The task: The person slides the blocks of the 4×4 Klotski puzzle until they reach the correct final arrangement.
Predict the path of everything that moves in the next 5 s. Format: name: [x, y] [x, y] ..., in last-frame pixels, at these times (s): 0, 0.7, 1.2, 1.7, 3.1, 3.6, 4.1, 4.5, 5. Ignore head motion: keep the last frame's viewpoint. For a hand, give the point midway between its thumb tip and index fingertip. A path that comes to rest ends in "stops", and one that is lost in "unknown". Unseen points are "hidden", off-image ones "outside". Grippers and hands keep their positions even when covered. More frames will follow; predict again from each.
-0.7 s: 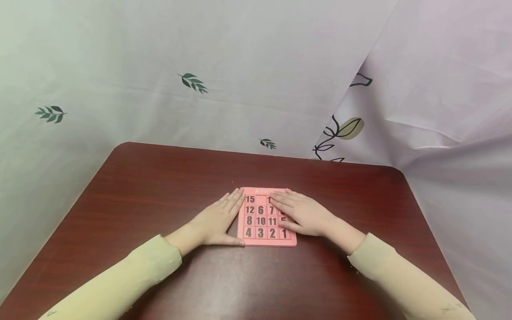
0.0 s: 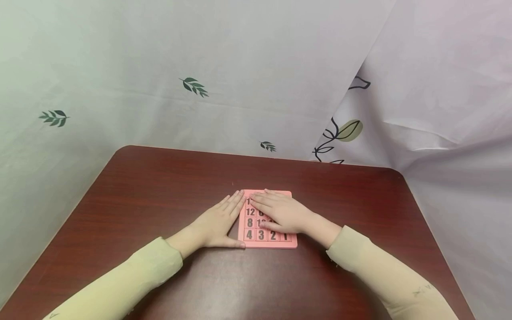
pink tile number 15: [251, 202] [261, 202] stops
pink tile number 12: [250, 212] [250, 212] [251, 212] [251, 203] stops
pink tile number 8: [250, 223] [250, 223] [250, 223] [250, 223] [251, 211] stops
pink tile number 4: [249, 235] [249, 235] [249, 235] [249, 235] [249, 235] [249, 235] [249, 235] [250, 234] [250, 222]
right hand: [251, 215] [261, 216] [255, 226] [254, 217] [252, 226] [253, 240] [255, 243] [254, 249] [255, 238]

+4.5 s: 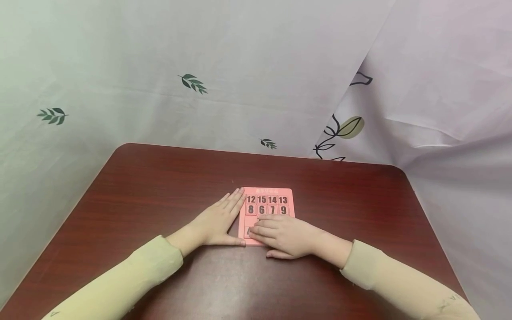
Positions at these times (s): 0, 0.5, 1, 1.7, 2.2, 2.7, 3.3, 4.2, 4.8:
pink tile number 4: [250, 232] [250, 220] stops
pink tile number 3: [261, 233] [261, 233] [261, 232] [250, 233] stops
pink tile number 2: hidden hidden hidden hidden [273, 232] [262, 232] stops
pink tile number 1: hidden hidden hidden hidden hidden hidden [286, 233] [274, 233] [274, 233]
right hand: [254, 248] [255, 237] [268, 249] [261, 248] [276, 248] [265, 250] [287, 250] [283, 238] [286, 241]

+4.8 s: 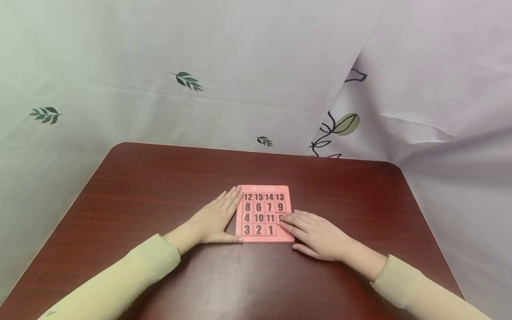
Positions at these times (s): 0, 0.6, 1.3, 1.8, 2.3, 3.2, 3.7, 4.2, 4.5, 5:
pink tile number 13: [279, 197] [279, 197] [279, 197] [279, 198] [280, 200] [280, 205] stops
pink tile number 5: [282, 219] [283, 230] stops
pink tile number 9: [280, 207] [280, 207] [281, 215] [281, 219] [281, 219] [281, 219] [281, 219] hidden hidden hidden
right hand: [283, 238] [284, 243] [284, 235] [282, 224] [279, 218] [262, 212] [275, 213] [255, 212] stops

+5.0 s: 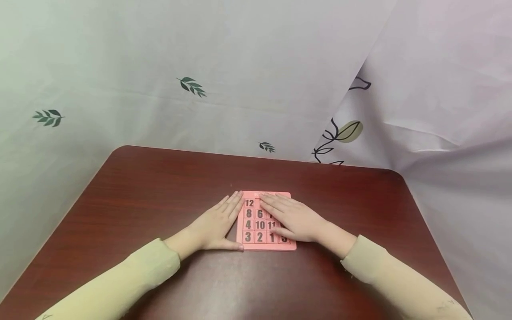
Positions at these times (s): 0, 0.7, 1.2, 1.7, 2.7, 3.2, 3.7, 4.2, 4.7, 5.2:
pink tile number 12: [250, 203] [255, 203] [260, 204] stops
pink tile number 8: [249, 213] [249, 213] [249, 213] [249, 211] [249, 203] stops
pink tile number 4: [248, 225] [248, 225] [248, 225] [248, 225] [248, 224] [249, 215] stops
pink tile number 3: [247, 236] [247, 236] [247, 236] [247, 236] [247, 236] [247, 236] [247, 236] [248, 235] [248, 225] [248, 224]
right hand: [261, 218] [254, 217] [258, 218] [250, 227] [248, 233] [248, 233] [248, 240] [249, 250] [249, 244] [264, 255]

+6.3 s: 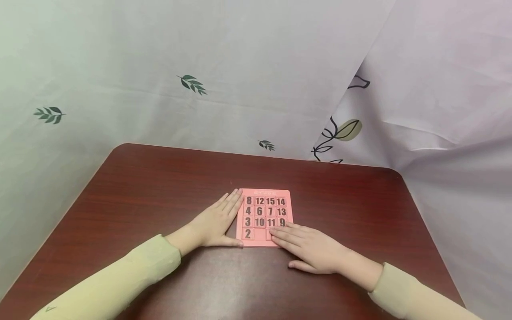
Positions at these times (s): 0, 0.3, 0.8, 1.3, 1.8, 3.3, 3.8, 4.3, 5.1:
pink tile number 13: [282, 212] [282, 212] [282, 212] [282, 212] [282, 212] [282, 212] [282, 216] [282, 222] [282, 223]
pink tile number 14: [281, 202] [281, 202] [281, 202] [281, 202] [281, 202] [281, 202] [281, 202] [281, 202] [282, 212]
pink tile number 1: [272, 235] [269, 234] [260, 234] stops
pink tile number 5: hidden hidden hidden [284, 235] [272, 234] stops
right hand: [275, 254] [274, 254] [268, 254] [288, 252] [276, 252] [284, 244] [282, 235] [283, 233] [282, 230]

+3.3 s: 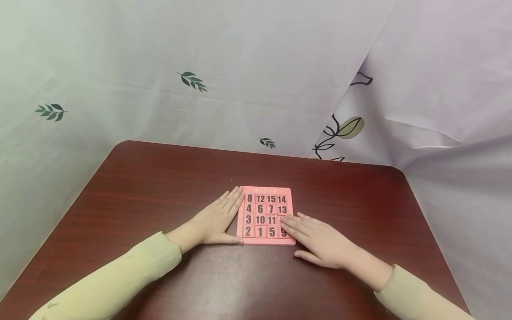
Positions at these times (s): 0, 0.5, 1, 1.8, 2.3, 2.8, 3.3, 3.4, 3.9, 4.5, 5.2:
pink tile number 13: [282, 210] [283, 214] [283, 221] [283, 221] [283, 221] [283, 221] hidden hidden hidden hidden hidden
pink tile number 14: [282, 199] [282, 199] [282, 199] [282, 210] [282, 210] [282, 211] hidden hidden hidden hidden hidden
pink tile number 15: [271, 199] [271, 199] [271, 199] [271, 199] [272, 200] [282, 200] hidden hidden hidden hidden hidden
pink tile number 12: [261, 199] [261, 199] [261, 199] [261, 199] [261, 199] [261, 199] [261, 199] [260, 199] [271, 200] hidden hidden
pink tile number 8: [250, 198] [250, 198] [250, 198] [250, 198] [250, 198] [250, 198] [250, 198] [250, 198] [250, 198] [250, 199] [260, 200]
right hand: [284, 242] [282, 234] [283, 231] [282, 228] [272, 216] [278, 214] [264, 211] [260, 210] [269, 210] [250, 211] [259, 212]

